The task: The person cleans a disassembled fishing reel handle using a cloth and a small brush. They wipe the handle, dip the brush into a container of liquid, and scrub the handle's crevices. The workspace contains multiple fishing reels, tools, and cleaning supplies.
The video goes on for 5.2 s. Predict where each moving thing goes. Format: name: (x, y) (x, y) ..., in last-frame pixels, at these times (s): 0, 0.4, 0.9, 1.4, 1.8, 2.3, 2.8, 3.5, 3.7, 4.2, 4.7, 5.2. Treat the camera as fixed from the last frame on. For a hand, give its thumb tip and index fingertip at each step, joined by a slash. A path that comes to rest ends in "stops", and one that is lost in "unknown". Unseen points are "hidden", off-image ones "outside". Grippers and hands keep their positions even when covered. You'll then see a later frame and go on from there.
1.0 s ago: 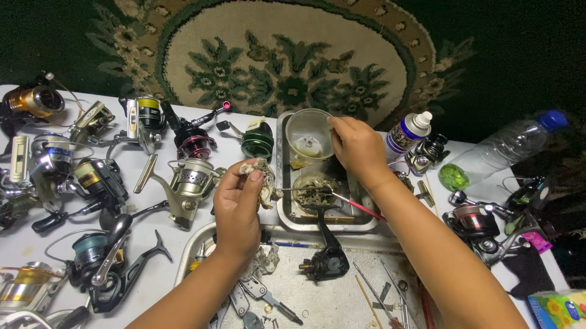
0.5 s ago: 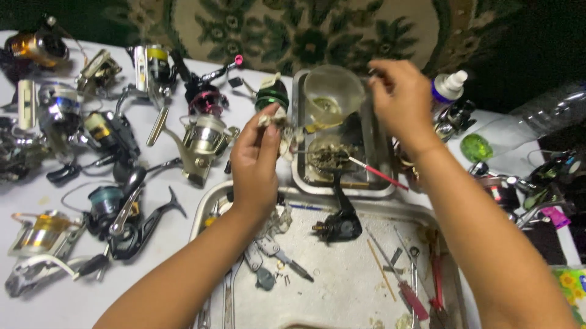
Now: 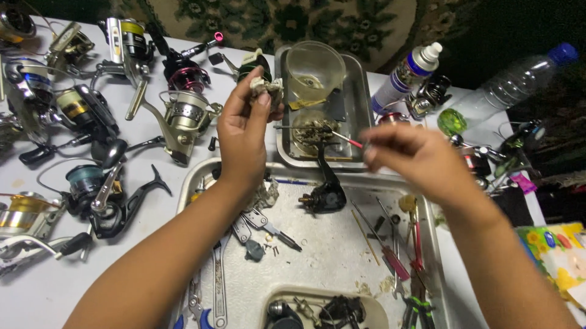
dirty white cloth: (268, 91) (287, 98) (349, 192) (306, 251) (296, 261) stops
black fishing reel body: (327, 194) (327, 194) (327, 194) (327, 194) (328, 196) (330, 199) (345, 194) stops
thin wooden stick: (365, 238) (365, 238) (365, 238) (365, 238) (367, 223) (388, 218) (419, 212) (402, 197) (398, 198) (398, 194) stops
left hand: (267, 97)/(260, 68) (286, 108)/(287, 86) (342, 194)/(355, 178) (298, 263)/(310, 244) (321, 226)/(324, 185) (324, 223)/(335, 180) (336, 216)/(343, 191) (344, 215)/(344, 192) (343, 213)/(345, 191) stops
right hand: (371, 157)/(362, 142) (313, 263)/(309, 238) (389, 191)/(384, 172) (395, 230)/(391, 224) (367, 236)/(367, 229) (371, 230)/(376, 228) (395, 205)/(399, 183) (385, 201)/(387, 196) (380, 201)/(383, 194) (381, 199)/(381, 194) (384, 200)/(384, 196) (386, 201)/(385, 195)

